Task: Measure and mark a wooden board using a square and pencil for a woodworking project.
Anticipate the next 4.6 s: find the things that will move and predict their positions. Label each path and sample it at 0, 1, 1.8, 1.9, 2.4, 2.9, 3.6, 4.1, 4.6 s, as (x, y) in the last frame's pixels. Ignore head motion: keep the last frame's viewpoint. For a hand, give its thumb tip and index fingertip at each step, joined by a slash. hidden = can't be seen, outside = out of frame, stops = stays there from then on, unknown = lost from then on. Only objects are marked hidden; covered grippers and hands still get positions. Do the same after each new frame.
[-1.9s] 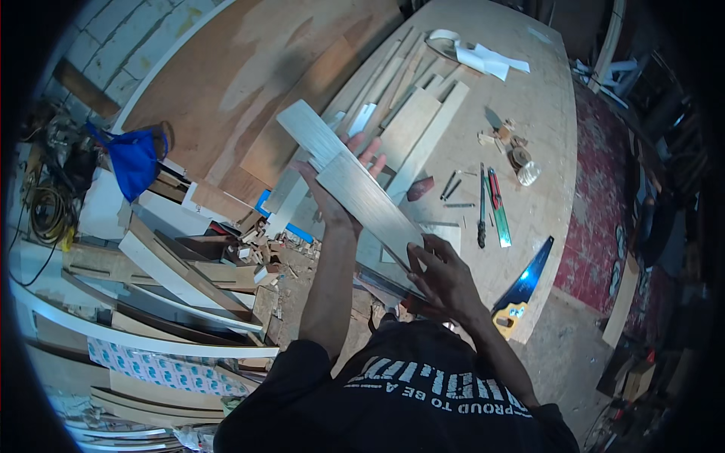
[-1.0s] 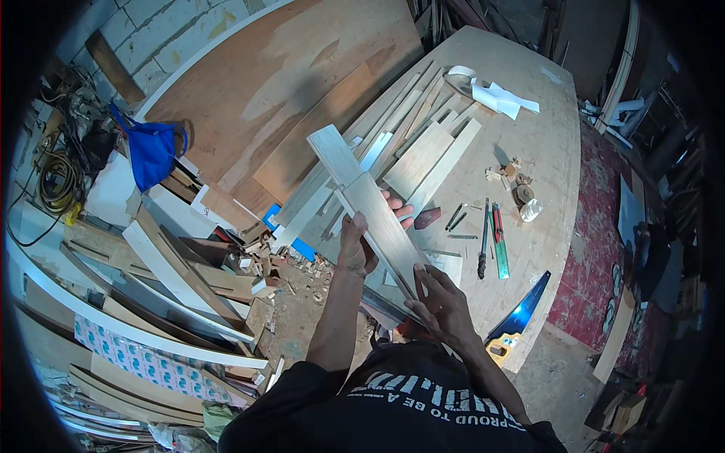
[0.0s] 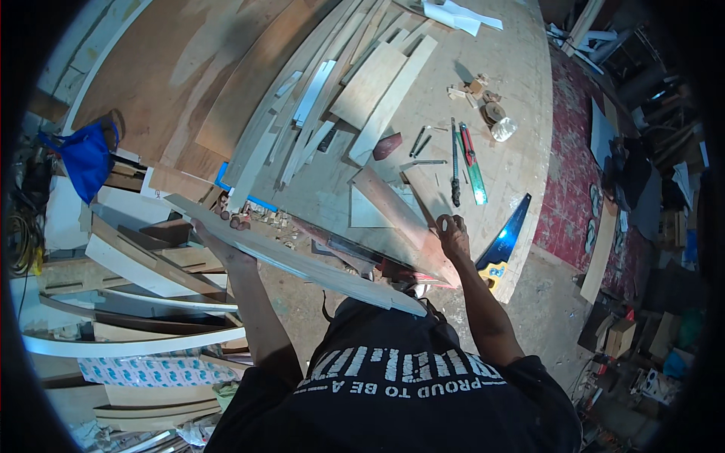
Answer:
medium plywood board, pale on one face and reddish on the other: (404, 224) (439, 202) (431, 207) (428, 206) (413, 208) (446, 199) (433, 202) (481, 235) (473, 249)
short plywood board with an orange-brown face: (431, 195) (430, 202) (447, 218) (449, 220) (436, 210) hidden hidden hidden hidden
pale wooden strip with a tapered end: (289, 260) (220, 410) (424, 201) (419, 200) (359, 191) (360, 218) (357, 179) (307, 54) (287, 87)
left hand: (193, 220)/(217, 213) (304, 142)/(325, 133) (389, 149)/(400, 125) (388, 149)/(400, 127) (368, 149)/(386, 143) (340, 186)/(326, 202) (344, 169)/(326, 175) (317, 37)/(307, 43) (350, 83)/(349, 84)
right hand: (439, 233)/(442, 220) (466, 256)/(457, 228) (454, 277)/(454, 248) (453, 276)/(451, 248) (443, 267)/(441, 239) (464, 245)/(468, 224) (447, 240)/(451, 217) (467, 282)/(485, 261) (456, 304)/(475, 286)

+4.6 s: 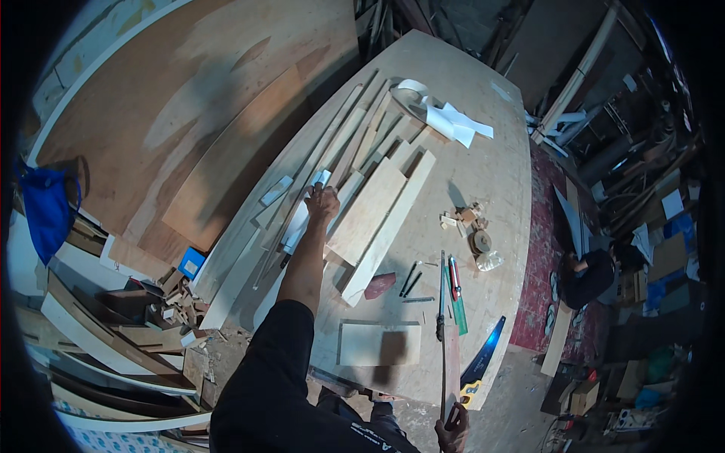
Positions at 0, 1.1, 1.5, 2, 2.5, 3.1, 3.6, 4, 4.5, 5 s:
medium plywood board, pale on one face and reddish on the other: (450, 374) (429, 363) (428, 349) (422, 356) (422, 352) (428, 353) (397, 330) (405, 338) (411, 341) (411, 341)
long pale wooden strip with a pointed end: (275, 217) (275, 217) (275, 217) (275, 217) (275, 217) (256, 222) (266, 215) (260, 218) (257, 223) (258, 253)
small white wooden block: (275, 190) (275, 190) (264, 194) (263, 192) (258, 189) stops
left hand: (334, 196)/(331, 195) (295, 208)/(299, 184) (304, 188)/(295, 178) (300, 191)/(295, 182) (232, 324)/(204, 307) (226, 312)/(220, 310) (227, 314)/(221, 308) (224, 324)/(207, 308) (232, 323)/(223, 313) (232, 343)/(234, 329)
right hand: (436, 421)/(452, 404) (427, 409)/(438, 393) (428, 402)/(439, 383) (420, 405)/(433, 388) (423, 401)/(437, 380) (435, 403)/(446, 378) (402, 360)/(411, 341) (412, 349)/(408, 341) (374, 349)/(377, 339) (359, 369)/(365, 343)

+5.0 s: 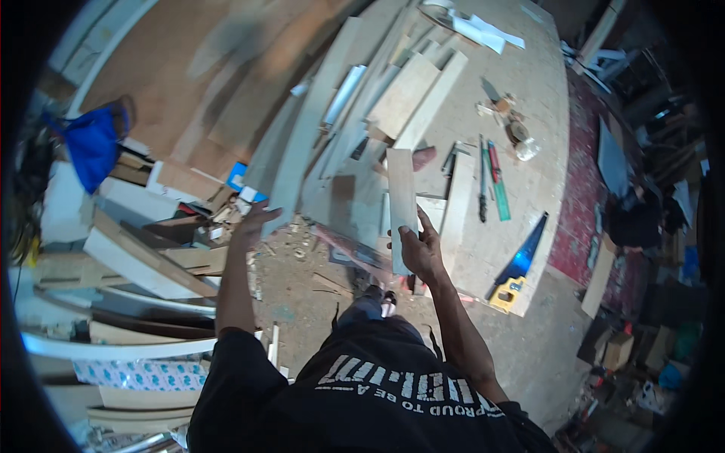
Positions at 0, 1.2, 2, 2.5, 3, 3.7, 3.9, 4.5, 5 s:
short plywood board with an orange-brown face: (402, 210) (343, 193) (344, 202) (346, 199) (348, 200) (335, 195) (338, 195) (350, 196) (316, 180)
long pale wooden strip with a pointed end: (308, 119) (331, 146) (338, 148) (343, 149) (343, 148) (346, 139) (349, 139) (344, 144) (336, 147)
left hand: (280, 212)/(283, 203) (319, 197)/(325, 197) (338, 200)/(346, 196) (342, 194)/(351, 197) (341, 193)/(348, 192) (318, 174)/(350, 187) (324, 177)/(353, 191) (319, 183)/(348, 195) (313, 182)/(341, 188)
right hand: (403, 228)/(411, 206) (330, 228)/(333, 229) (328, 234)/(345, 210) (326, 227)/(343, 203) (330, 224)/(348, 201) (318, 237)/(342, 213) (315, 233)/(335, 225) (335, 234)/(350, 228) (425, 244)/(443, 236)

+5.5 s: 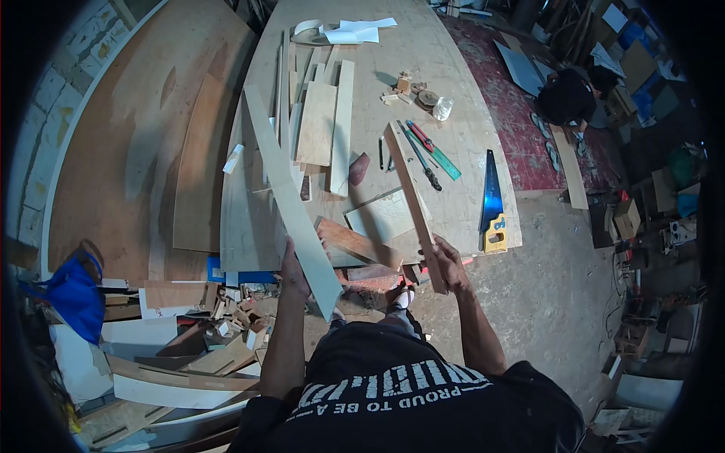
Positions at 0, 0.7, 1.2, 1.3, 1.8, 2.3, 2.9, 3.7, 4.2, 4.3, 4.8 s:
medium plywood board, pale on one face and reddish on the other: (413, 204) (325, 222) (325, 223) (326, 224) (319, 220) (320, 220) (319, 228) (321, 211) (319, 209) (319, 210) (326, 216)
long pale wooden strip with a pointed end: (288, 199) (291, 207) (291, 207) (291, 207) (296, 194) (296, 194) (291, 196) (293, 188) (299, 190) (299, 191) (307, 188)
left hand: (289, 236)/(314, 231) (325, 245)/(322, 239) (327, 244)/(318, 233) (327, 246)/(322, 236) (313, 232)/(339, 225) (315, 231)/(340, 223) (299, 219)/(331, 209) (310, 217)/(341, 208) (317, 219)/(337, 213) (319, 220)/(337, 212) (335, 221)/(333, 216)
right hand: (433, 248)/(427, 238) (345, 256)/(344, 239) (345, 256)/(342, 241) (346, 257)/(343, 239) (336, 274)/(344, 247) (338, 276)/(346, 245) (356, 262)/(352, 244) (348, 246)/(363, 234) (346, 259)/(352, 233) (346, 259)/(352, 234) (354, 260)/(354, 243)

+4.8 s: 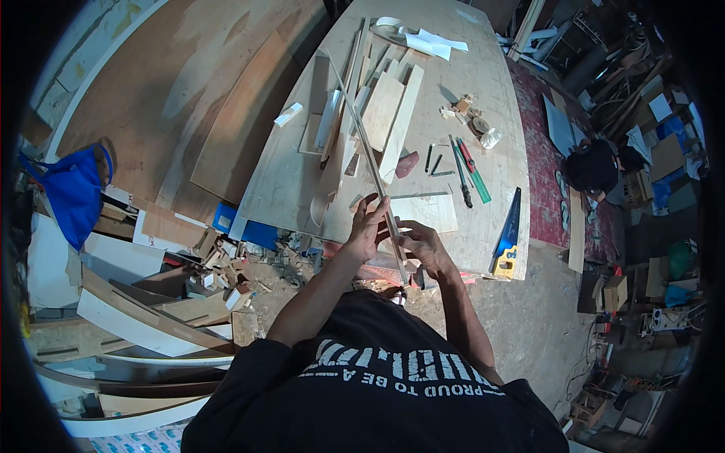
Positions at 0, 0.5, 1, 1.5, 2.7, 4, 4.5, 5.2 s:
medium plywood board, pale on one face and reddish on the other: (379, 193) (383, 194) (401, 201) (463, 193) (397, 196) (403, 192) (399, 198) (457, 209)
long pale wooden strip with a pointed end: (370, 161) (374, 160) (347, 173) (344, 172) (376, 173) (374, 174) (362, 181) (362, 175)
left hand: (386, 200)/(379, 197) (395, 208)/(386, 202) (362, 228)/(365, 218) (341, 217)/(364, 221) (387, 217)/(386, 211) (375, 195)/(397, 197) (376, 211)/(384, 207) (377, 219)/(382, 216)
right hand: (397, 239)/(396, 226) (413, 243)/(400, 233) (424, 257)/(413, 250) (457, 249)/(449, 259) (396, 248)/(399, 249) (409, 234)/(408, 236) (416, 239)/(411, 241) (443, 269)/(459, 266)

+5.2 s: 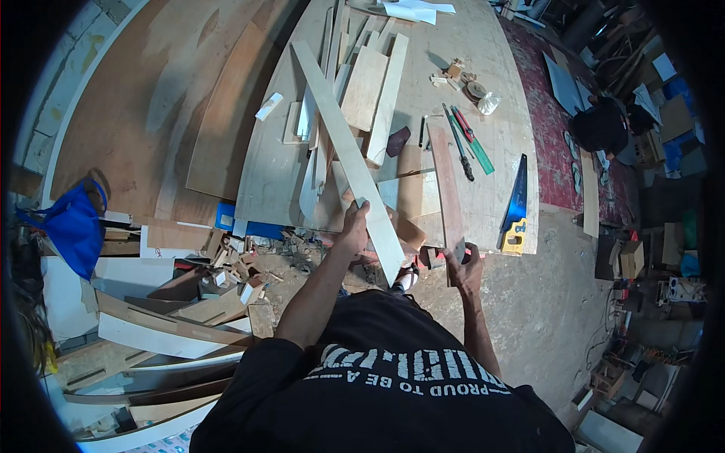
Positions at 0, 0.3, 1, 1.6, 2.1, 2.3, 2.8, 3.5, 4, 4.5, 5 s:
medium plywood board, pale on one face and reddish on the other: (447, 193) (439, 192) (441, 183) (441, 183) (441, 183) (441, 183) (441, 183) (456, 171) (483, 187) (541, 198) (576, 199)
short plywood board with an orange-brown face: (404, 229) (404, 229) (378, 209) (376, 193) (381, 193) (432, 204) (445, 203) (438, 194) (452, 202) (470, 215) (506, 209)
long pale wooden strip with a pointed end: (349, 159) (353, 155) (322, 170) (342, 139) (348, 145) (346, 156) (333, 157) (322, 159) stops
left hand: (370, 204)/(376, 200) (380, 207)/(371, 202) (317, 201)/(342, 200) (369, 201)/(372, 188) (373, 197)/(378, 183) (368, 204)/(369, 195) (356, 209)/(345, 207) (351, 216)/(314, 205) (354, 229)/(320, 216) (475, 215)/(467, 207) (493, 184)/(490, 180)
right hand: (445, 250)/(463, 245) (437, 253)/(459, 245) (400, 237)/(400, 220) (387, 239)/(396, 219) (395, 246)/(401, 224) (426, 234)/(437, 214) (431, 248)/(448, 233) (442, 232)/(446, 221) (458, 238)/(456, 227) (469, 275)/(479, 254) (521, 264)/(522, 247)

